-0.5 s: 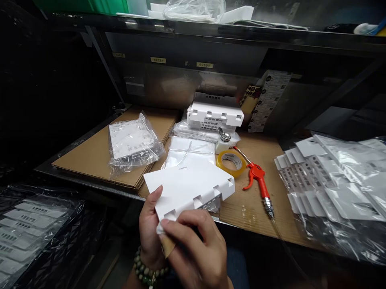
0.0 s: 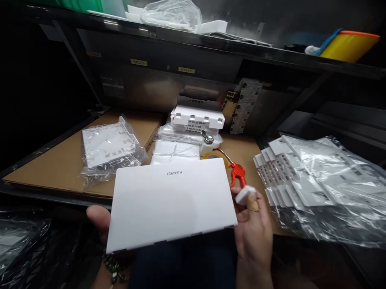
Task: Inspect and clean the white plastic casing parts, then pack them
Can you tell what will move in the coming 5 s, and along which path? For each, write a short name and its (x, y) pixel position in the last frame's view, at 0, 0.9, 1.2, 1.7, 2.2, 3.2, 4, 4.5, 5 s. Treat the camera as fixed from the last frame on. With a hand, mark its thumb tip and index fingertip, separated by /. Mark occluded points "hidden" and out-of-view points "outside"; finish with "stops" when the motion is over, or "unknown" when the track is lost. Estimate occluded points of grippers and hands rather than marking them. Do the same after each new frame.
white plastic casing panel: (173, 204) (179, 202) (182, 204) (192, 204) (191, 205) (185, 191) (159, 191) (160, 203) (172, 213)
small white wiping pad: (245, 194) (254, 192) (250, 192) (245, 195) hidden hidden (225, 201) (244, 184) (239, 179)
left hand: (89, 208)/(132, 186) (157, 200)/(156, 194) (157, 211)/(168, 205) (168, 211)/(174, 207) (151, 178)/(165, 168) (158, 175)/(180, 162) (121, 177)/(134, 173) (126, 185)/(139, 180) unknown
right hand: (251, 192)/(244, 189) (257, 194)/(255, 189) (257, 190)/(247, 191) (250, 193)/(241, 193) unknown

